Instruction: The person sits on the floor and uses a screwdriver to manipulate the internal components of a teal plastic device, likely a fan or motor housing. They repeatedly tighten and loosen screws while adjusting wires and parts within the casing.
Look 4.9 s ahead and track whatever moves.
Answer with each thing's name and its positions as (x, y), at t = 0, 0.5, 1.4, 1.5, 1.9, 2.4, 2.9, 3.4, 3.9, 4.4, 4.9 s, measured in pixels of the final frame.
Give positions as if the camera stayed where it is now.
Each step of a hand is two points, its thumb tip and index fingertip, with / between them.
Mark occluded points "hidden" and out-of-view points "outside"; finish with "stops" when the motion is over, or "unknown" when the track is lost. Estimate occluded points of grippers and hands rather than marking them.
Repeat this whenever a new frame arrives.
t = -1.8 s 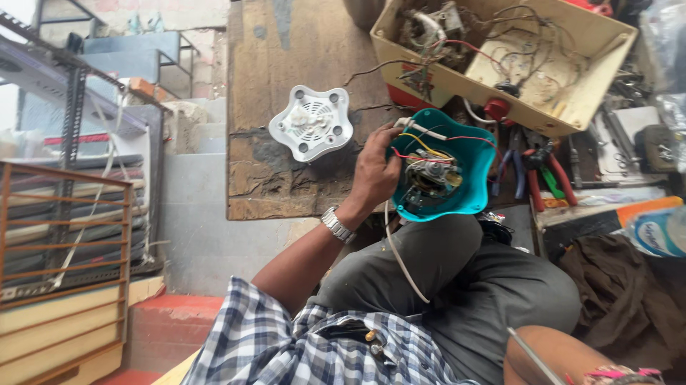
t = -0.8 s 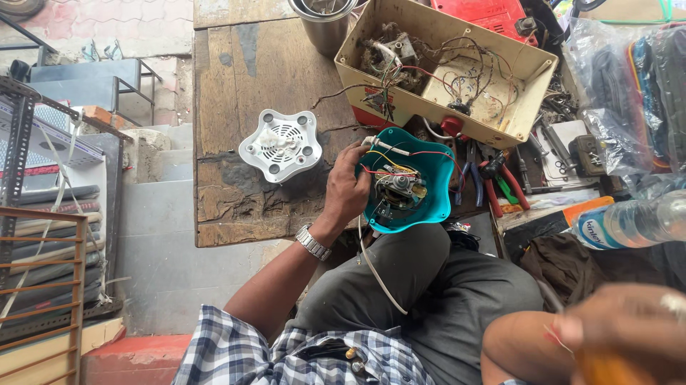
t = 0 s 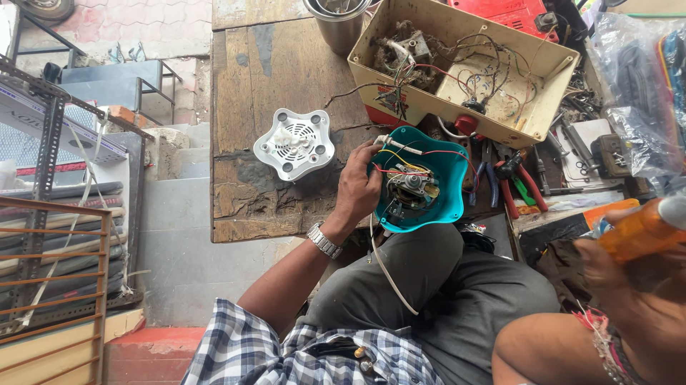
orange-handled screwdriver: (635, 233) (562, 202) (495, 173) (497, 172) (494, 170) (490, 166) (486, 170) (486, 168) stops
left hand: (376, 166)/(379, 145) (374, 165)/(380, 144) (376, 165)/(380, 142) (376, 162)/(379, 141) (377, 163)/(380, 142) (375, 165)/(379, 143) (376, 161)/(389, 140) (409, 166)/(421, 134) (470, 229)/(473, 181) stops
right hand: (579, 243)/(615, 212) (538, 219)/(594, 175) (487, 174)/(487, 160) (491, 180)/(492, 165) (485, 177)/(487, 158) (478, 176)/(481, 158) (477, 182)/(479, 164) (477, 179)/(480, 160) (481, 176)/(483, 156) stops

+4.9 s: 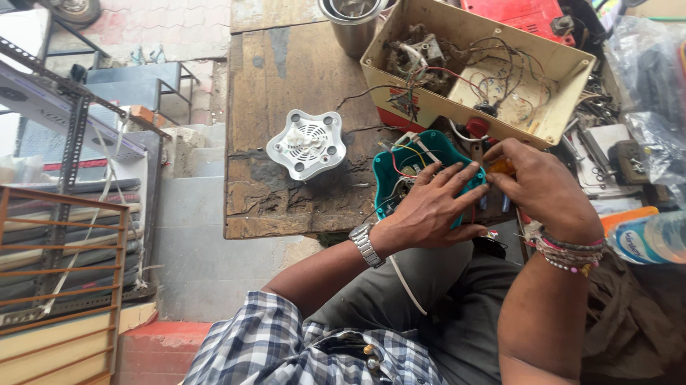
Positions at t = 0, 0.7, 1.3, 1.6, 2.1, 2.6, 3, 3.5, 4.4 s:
orange-handled screwdriver: (499, 167) (498, 164) (499, 162) (499, 164) (499, 159) (564, 155) (577, 199) (541, 211) hidden
right hand: (490, 176)/(492, 157) (488, 174)/(490, 155) (487, 172)/(491, 154) (488, 173)/(491, 153) (492, 173)/(490, 148) (535, 169)/(555, 146) (544, 207)/(583, 158) (510, 232)/(527, 170) unknown

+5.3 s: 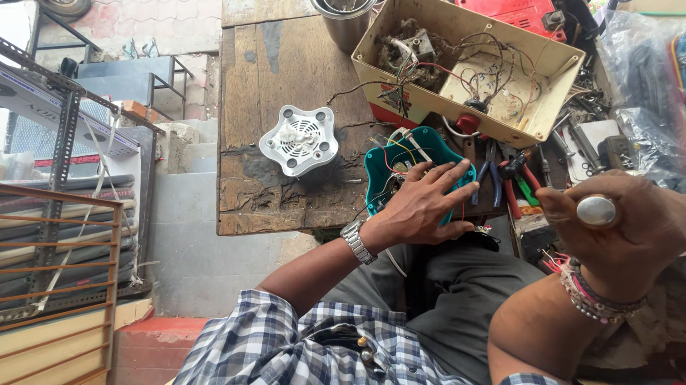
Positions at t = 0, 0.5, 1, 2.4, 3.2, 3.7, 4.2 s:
orange-handled screwdriver: (596, 212) (602, 211) (603, 215) (583, 197) (587, 187) (596, 177) (589, 179)
left hand: (469, 230)/(474, 184) (469, 230)/(473, 185) (470, 231)/(474, 185) (471, 230)/(458, 209) (468, 216)/(455, 207) (466, 212)/(460, 200) (467, 217)/(460, 207)
right hand: (539, 192)/(576, 200) (546, 193)/(579, 200) (548, 196)/(580, 202) (639, 179)/(606, 183) (623, 175)/(611, 171) (607, 176)/(604, 183) (542, 198)/(543, 157)

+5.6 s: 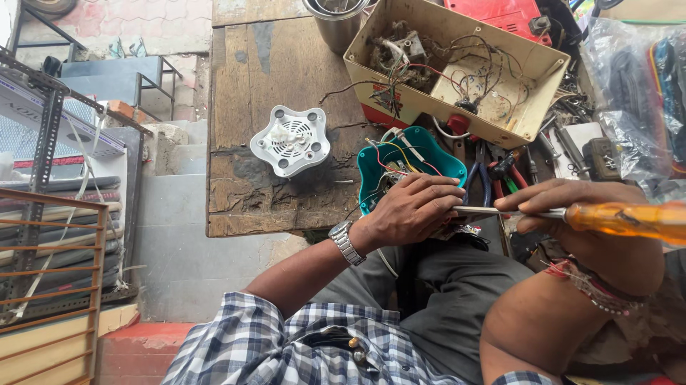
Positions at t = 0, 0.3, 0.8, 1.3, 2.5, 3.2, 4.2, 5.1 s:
orange-handled screwdriver: (590, 217) (642, 274) (618, 249) (601, 250) (494, 236) (470, 200) (487, 211) (485, 212)
left hand: (456, 216)/(459, 200) (450, 202)/(437, 195) (452, 189)/(440, 190) (459, 239)/(448, 190) (457, 249)/(446, 181) (461, 219)/(469, 188) (456, 227)/(485, 212) (455, 228)/(487, 217)
right hand: (529, 228)/(530, 209) (566, 262)/(584, 230) (547, 239)/(565, 214) (547, 240)/(558, 214) (536, 230)/(519, 209) (484, 203)/(480, 185) (605, 234)/(608, 218) (652, 294)/(581, 227)

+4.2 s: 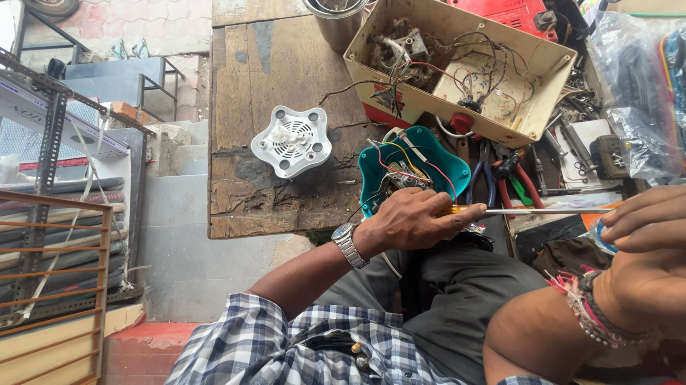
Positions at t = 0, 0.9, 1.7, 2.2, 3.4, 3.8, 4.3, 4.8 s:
orange-handled screwdriver: (488, 212) (486, 213) (488, 210) (488, 214) (483, 215) (478, 213) (493, 206) (509, 211)
left hand: (456, 227)/(486, 212) (455, 228)/(488, 218) (457, 228)/(487, 215) (455, 230)/(487, 219) (463, 234)/(467, 206) (461, 229)/(463, 201) (460, 221)/(461, 198) (460, 225)/(466, 201)
right hand: (608, 236)/(611, 220) (656, 299)/(583, 228) (541, 321)/(572, 240) (518, 231)/(559, 162) (476, 227)/(490, 166) (481, 218)/(492, 206) (512, 208)/(514, 199) (542, 215)/(539, 203)

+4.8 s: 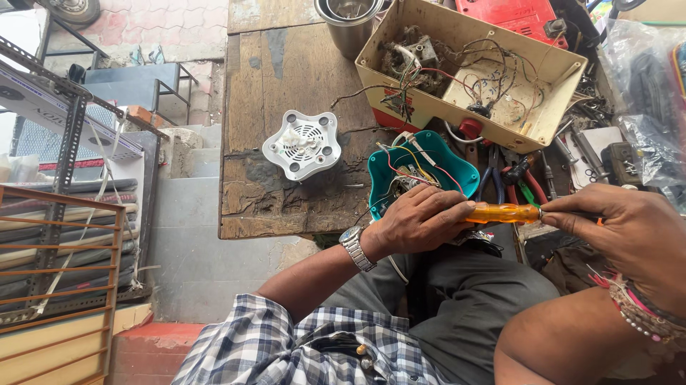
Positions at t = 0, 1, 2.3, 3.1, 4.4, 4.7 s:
orange-handled screwdriver: (517, 214) (509, 209) (515, 207) (537, 211) (530, 214) (526, 216)
left hand: (467, 227)/(473, 203) (443, 211)/(463, 191) (451, 191)/(439, 147) (423, 154)/(414, 136) (422, 180)/(428, 117) (335, 151)/(322, 94)
right hand: (550, 219)/(547, 207) (538, 219)/(543, 195) (505, 221)/(505, 191) (526, 224)/(533, 194) (522, 231)/(521, 193) (519, 230)/(520, 193)

